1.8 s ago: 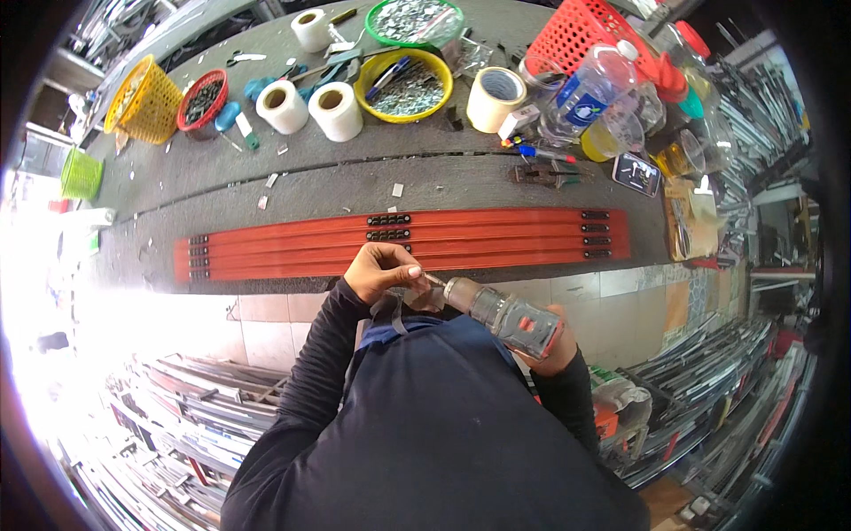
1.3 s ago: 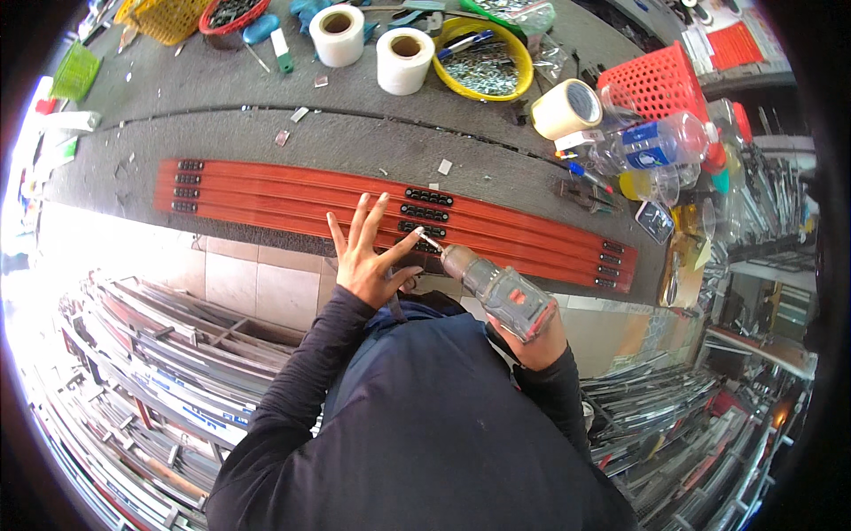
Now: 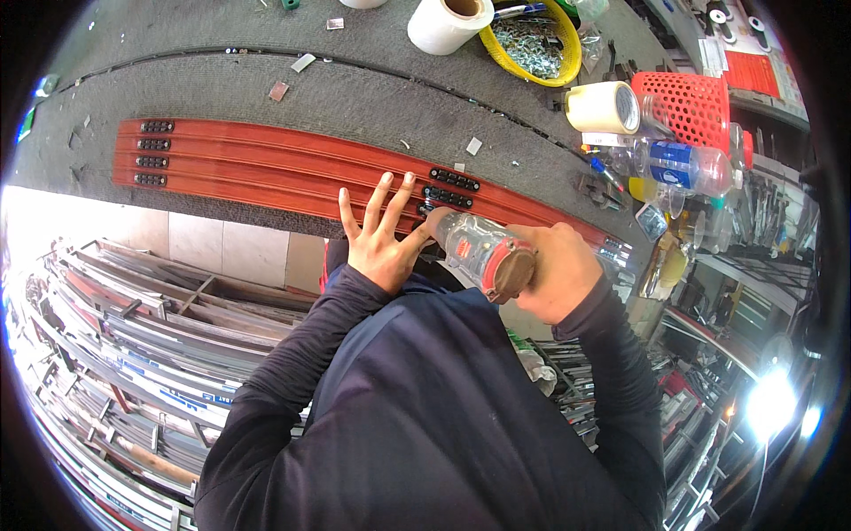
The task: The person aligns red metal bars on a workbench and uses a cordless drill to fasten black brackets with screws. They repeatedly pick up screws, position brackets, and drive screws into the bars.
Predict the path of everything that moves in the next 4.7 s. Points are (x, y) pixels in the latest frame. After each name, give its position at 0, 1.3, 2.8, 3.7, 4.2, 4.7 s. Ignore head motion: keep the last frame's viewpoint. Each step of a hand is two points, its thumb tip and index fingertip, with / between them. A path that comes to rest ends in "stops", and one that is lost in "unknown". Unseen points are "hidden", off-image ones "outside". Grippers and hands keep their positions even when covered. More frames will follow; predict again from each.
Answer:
grey and red cordless drill: (481, 252) (522, 324) (533, 317) (493, 283) (486, 282) (487, 297)
small silver screw: hidden hidden (512, 217) (420, 226) (416, 224) (432, 238)
left hand: (422, 239)/(428, 225) (479, 143)/(482, 138) (500, 210)/(515, 209) (406, 240)/(432, 218) (407, 242)/(430, 220) (395, 252)/(408, 238)
right hand: (504, 277)/(503, 243) (509, 348)/(525, 324) (515, 329)/(535, 309) (498, 316)/(496, 285) (495, 312)/(491, 283) (493, 327)/(496, 295)

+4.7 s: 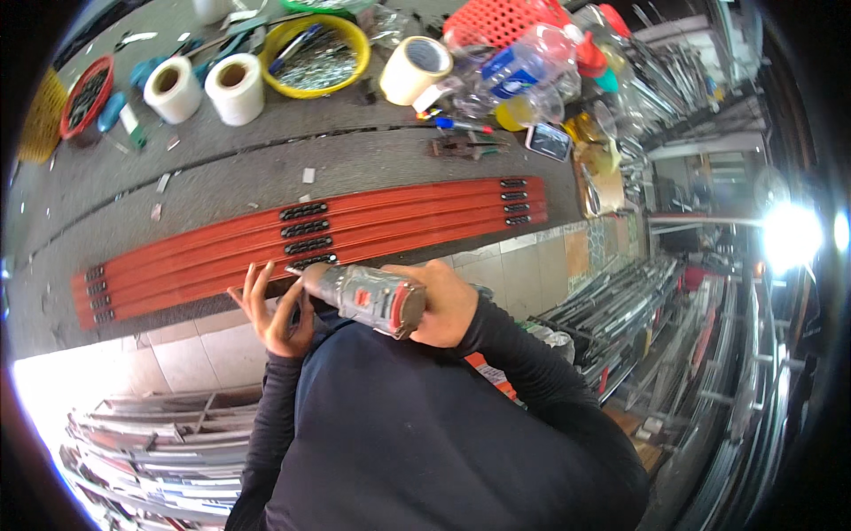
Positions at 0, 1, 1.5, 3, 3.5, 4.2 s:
grey and red cordless drill: (370, 297) (395, 320) (399, 325) (411, 315) (397, 329) (408, 316)
small silver screw: (290, 269) hidden hidden hidden hidden (299, 296)
left hand: (300, 297)/(300, 281) (304, 294)/(308, 285) (316, 307)/(317, 298) (320, 303)/(316, 298) (309, 320)/(301, 316) (279, 288)/(292, 298)
right hand: (390, 322)/(377, 291) (416, 343)/(403, 314) (420, 347)/(407, 311) (423, 342)/(407, 308) (415, 353)/(402, 323) (417, 341)/(405, 312)

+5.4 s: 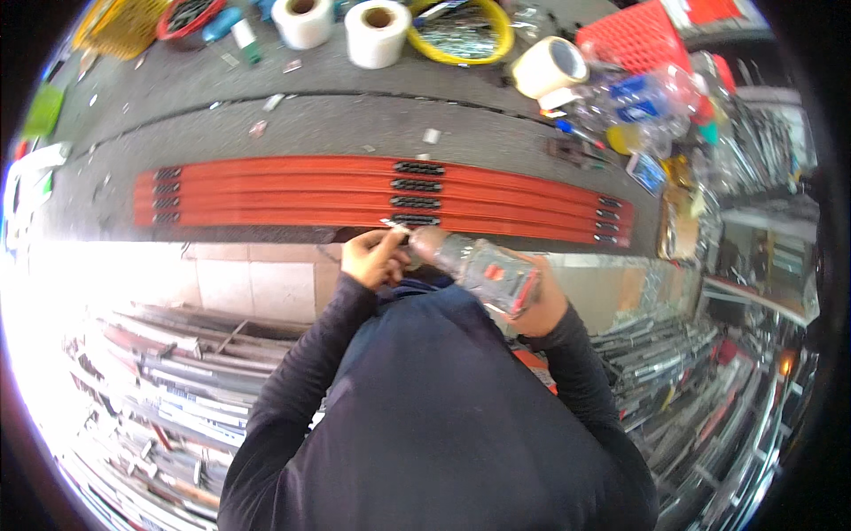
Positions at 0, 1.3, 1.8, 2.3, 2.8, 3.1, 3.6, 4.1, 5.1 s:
grey and red cordless drill: (481, 269) (463, 247) (460, 246) (452, 247) (439, 242) (433, 243) (451, 244) (638, 128) (545, 67)
left hand: (395, 229)/(400, 240) (416, 223)/(420, 246) (418, 218)/(424, 252) (417, 217)/(423, 250) (417, 222)/(423, 246) (417, 225)/(424, 246) (381, 226)/(393, 228) (393, 225)/(396, 230) (429, 194)/(417, 137)
right hand: (483, 295)/(483, 256) (489, 285)/(478, 251) (490, 284)/(480, 245) (488, 291)/(477, 239) (480, 276)/(475, 240) (470, 274)/(471, 241) (469, 267)/(469, 224) (566, 126)/(572, 129) (498, 85)/(510, 69)

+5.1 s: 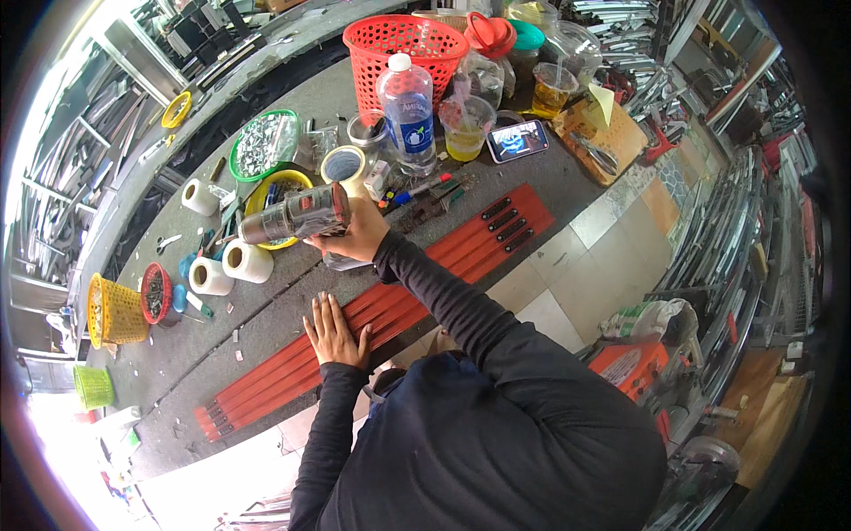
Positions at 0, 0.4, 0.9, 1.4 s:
left hand: (369, 324)/(328, 296) (372, 330)/(332, 295) (364, 351)/(341, 304) (371, 349)/(347, 306)
right hand: (310, 244)/(312, 221) (314, 244)/(321, 216) (416, 295)/(421, 248) (456, 297)/(421, 242)

